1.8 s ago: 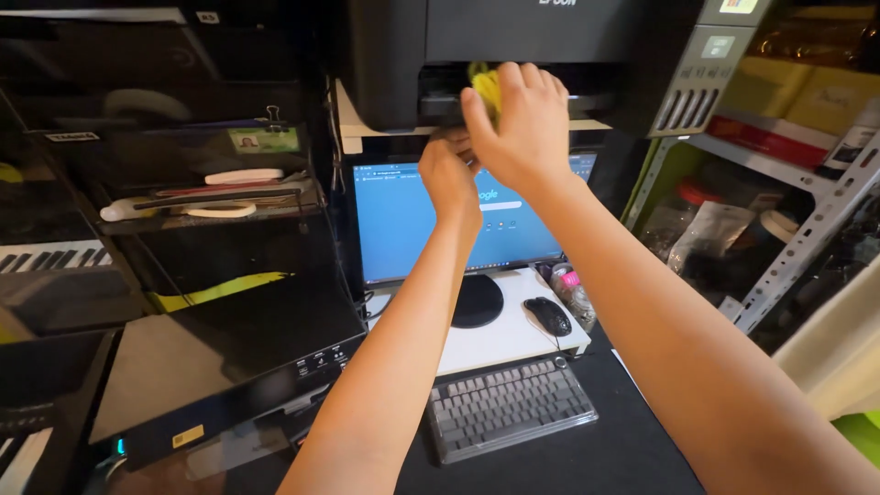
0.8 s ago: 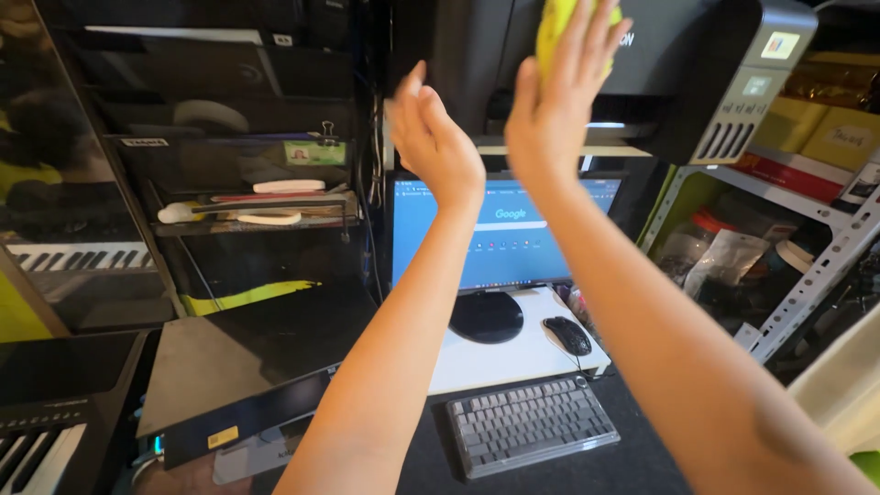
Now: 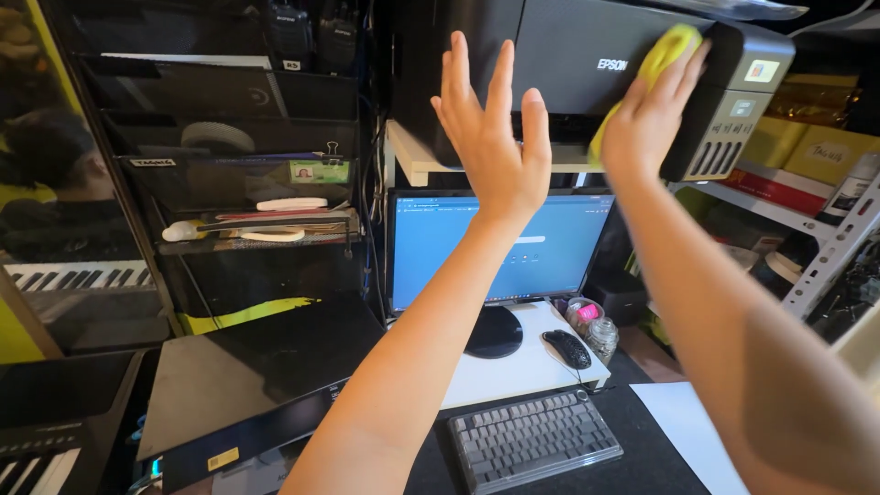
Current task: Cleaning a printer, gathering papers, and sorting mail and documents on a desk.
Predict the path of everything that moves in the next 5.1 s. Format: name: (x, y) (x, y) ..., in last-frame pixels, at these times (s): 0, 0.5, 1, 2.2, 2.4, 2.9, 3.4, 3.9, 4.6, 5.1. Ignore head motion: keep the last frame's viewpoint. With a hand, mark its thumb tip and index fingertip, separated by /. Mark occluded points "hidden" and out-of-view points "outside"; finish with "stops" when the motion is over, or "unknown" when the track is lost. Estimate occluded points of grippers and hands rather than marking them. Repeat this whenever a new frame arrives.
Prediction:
yellow cleaning cloth: (657, 69) (829, 105) (771, 45) (716, 97) (657, 112) (463, 86) (471, 45) (417, 21) (456, 93) (692, 208)
left hand: (534, 96)/(510, 50) (723, 120)/(727, 67) (720, 52)/outside (565, 96)/(524, 56) (502, 109)/(469, 82) (441, 91)/(449, 73) (477, 69)/(462, 22) (435, 30)/(428, 9) (465, 149)/(456, 112) (590, 197)/(590, 193)
right hand: (634, 84)/(683, 36) (827, 126)/(873, 74) (751, 87)/(764, 55) (732, 85)/(771, 41) (673, 104)/(706, 55) (467, 109)/(477, 63) (503, 89)/(515, 44) (504, 96)/(528, 47) (490, 162)/(505, 115) (709, 207)/(731, 181)

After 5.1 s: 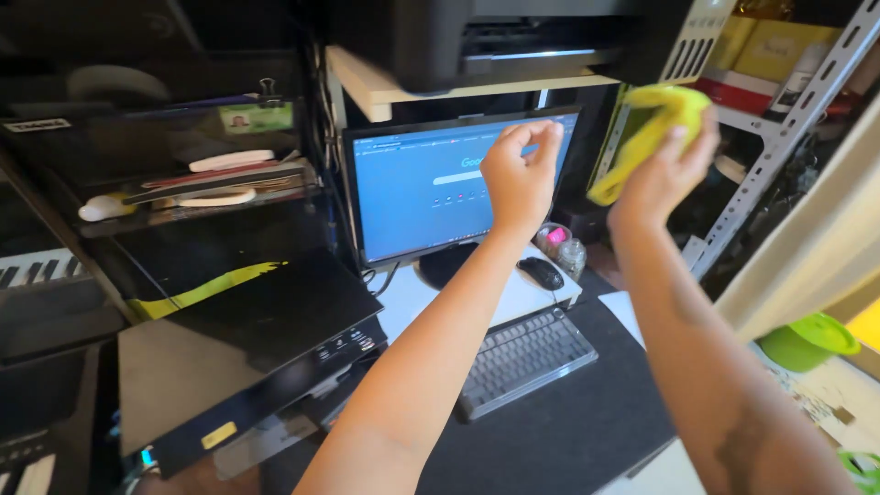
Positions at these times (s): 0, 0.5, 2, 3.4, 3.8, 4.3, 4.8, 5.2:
yellow cleaning cloth: (652, 127) (690, 42) (649, 61) (665, 61) outside outside (647, 76) (652, 80)
left hand: (554, 125)/(553, 121) (648, 93)/(642, 87) (726, 68)/(715, 88) (791, 77)/(784, 76) outside outside outside outside
right hand: (668, 123)/(688, 94) (674, 59)/(705, 22) (607, 52)/(589, 51) (641, 59)/(618, 59) outside outside (617, 25)/(627, 14) outside

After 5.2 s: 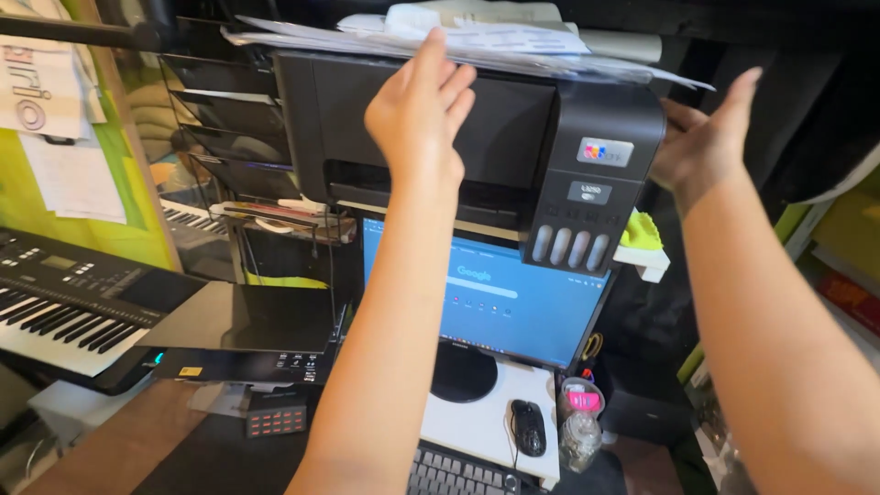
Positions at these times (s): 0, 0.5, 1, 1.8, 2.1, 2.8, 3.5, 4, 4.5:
messy stack of papers: (467, 41) (455, 53) (496, 42) (581, 248) outside outside outside outside outside
envelope with blue printed bars: hidden (486, 54) (512, 27) (577, 210) outside outside outside outside outside
plain white envelope: hidden hidden hidden hidden (264, 487) outside outside outside outside
left hand: (431, 46)/(434, 54) (446, 49)/(451, 79) (448, 21)/(437, 48) (547, 272)/(464, 203) outside/(437, 473) outside outside outside outside
right hand: (734, 77)/(652, 104) (631, 76)/(624, 87) (701, 71)/(689, 70) (861, 270)/(866, 229) outside outside outside outside outside

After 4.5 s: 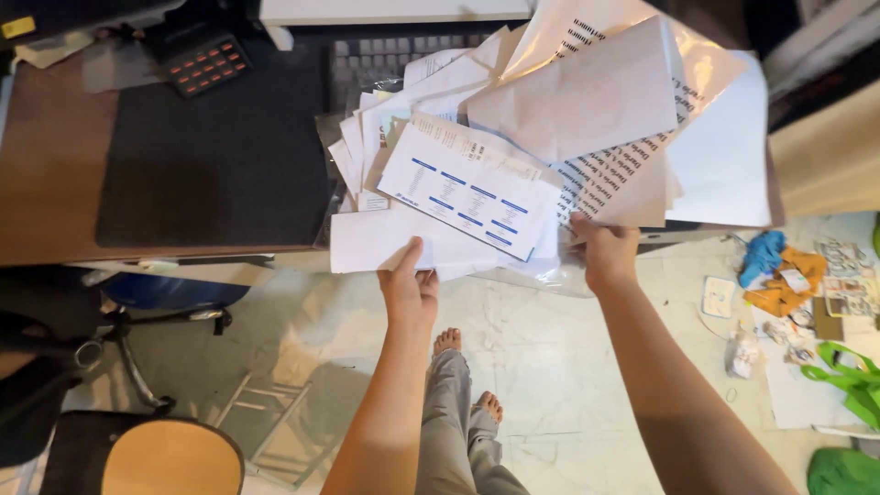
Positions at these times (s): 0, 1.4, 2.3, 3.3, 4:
messy stack of papers: (523, 144) (602, 140) (582, 120) (591, 124) (591, 124)
gray computer keyboard: (413, 62) (408, 72) (395, 43) stops
envelope with blue printed bars: (467, 186) (593, 154) (576, 137) (588, 131) (467, 99)
plain white envelope: (406, 242) (527, 186) (522, 147) (539, 121) (539, 121)
left hand: (412, 242)/(392, 239) (410, 98)/(421, 102) (522, 171)/(493, 131) (568, 126)/(563, 104) (476, 91)/(418, 53)
right hand: (572, 217)/(581, 205) (637, 194)/(707, 208) (586, 180)/(664, 169) (647, 144)/(651, 129) (495, 94)/(502, 87)

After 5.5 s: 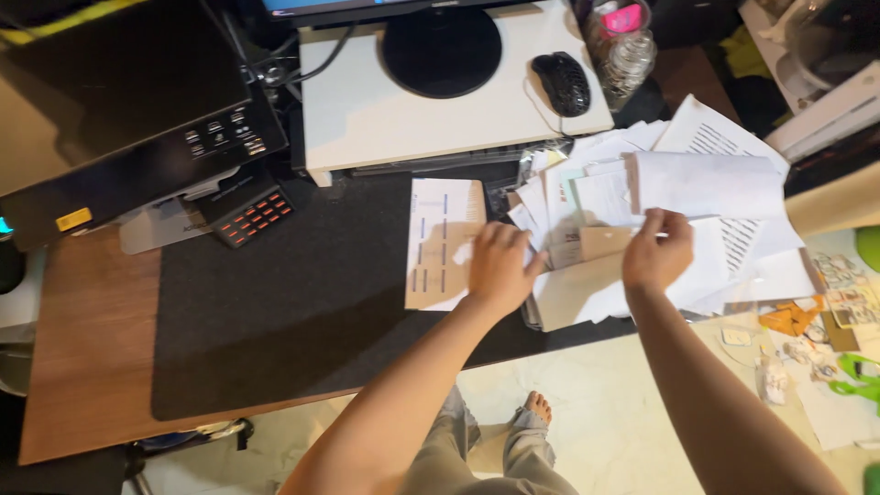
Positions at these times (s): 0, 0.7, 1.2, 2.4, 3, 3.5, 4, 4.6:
envelope with blue printed bars: (444, 243) (502, 257) stops
plain white envelope: (619, 278) (678, 268) (754, 239) outside outside (779, 268) (718, 258) (562, 189)
plain white envelope: hidden hidden (673, 249) (722, 241) (733, 243) (703, 249) (637, 265) (458, 232)
left hand: (538, 255)/(519, 227) (625, 247)/(614, 237) (636, 258)/(645, 223) (697, 228)/(700, 234) (698, 231)/(713, 231) (692, 248)/(697, 239) (661, 232)/(673, 182) (441, 219)/(436, 207)
right hand: (652, 217)/(645, 216) (691, 261)/(693, 257) (768, 227)/(757, 227) (839, 215)/(840, 201) outside (759, 240)/(730, 237) (685, 229)/(672, 227) (576, 173)/(565, 170)

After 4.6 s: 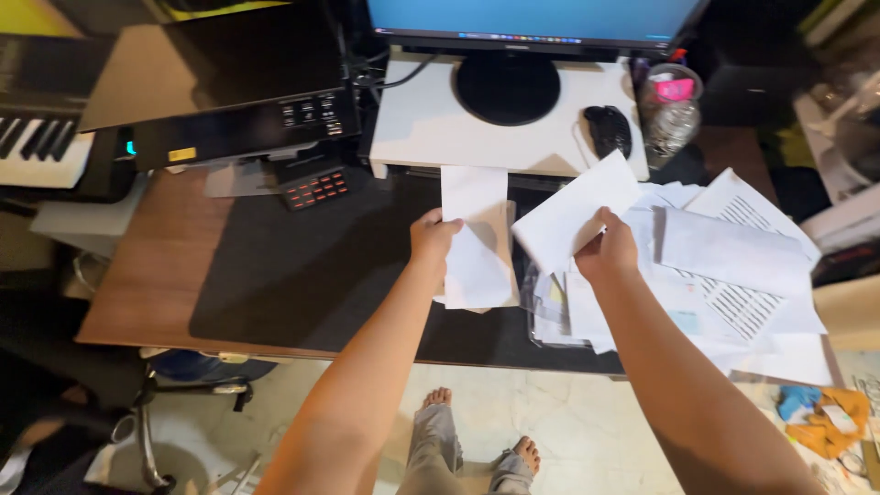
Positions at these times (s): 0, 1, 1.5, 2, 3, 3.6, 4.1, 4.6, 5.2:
envelope with blue printed bars: (510, 261) (481, 254) (490, 261) (490, 217) hidden hidden hidden hidden hidden
plain white envelope: (577, 213) (457, 226) (467, 237) (454, 229) (469, 247) (469, 247) (469, 247) hidden hidden
plain white envelope: (476, 237) (441, 232) (449, 235) (454, 231) (465, 246) (465, 246) (465, 246) hidden hidden
white envelope with blue window: (660, 309) (660, 309) (660, 309) (660, 309) (649, 310) (634, 283) (501, 240) (473, 254) (473, 251)
left hand: (463, 222)/(462, 212) (457, 224)/(462, 220) (458, 228)/(459, 221) (463, 235)/(452, 222) (602, 315)/(614, 273) (587, 282)/(594, 268) (501, 204)/(502, 173) (468, 255)/(447, 223) (576, 250)/(577, 212)
right hand: (600, 207)/(590, 204) (482, 251)/(491, 222) (507, 261)/(511, 244) (486, 267)/(506, 235) (636, 314)/(719, 319) (679, 268)/(735, 274) (526, 256)/(525, 254) (481, 292)/(497, 263) (629, 252)/(649, 242)

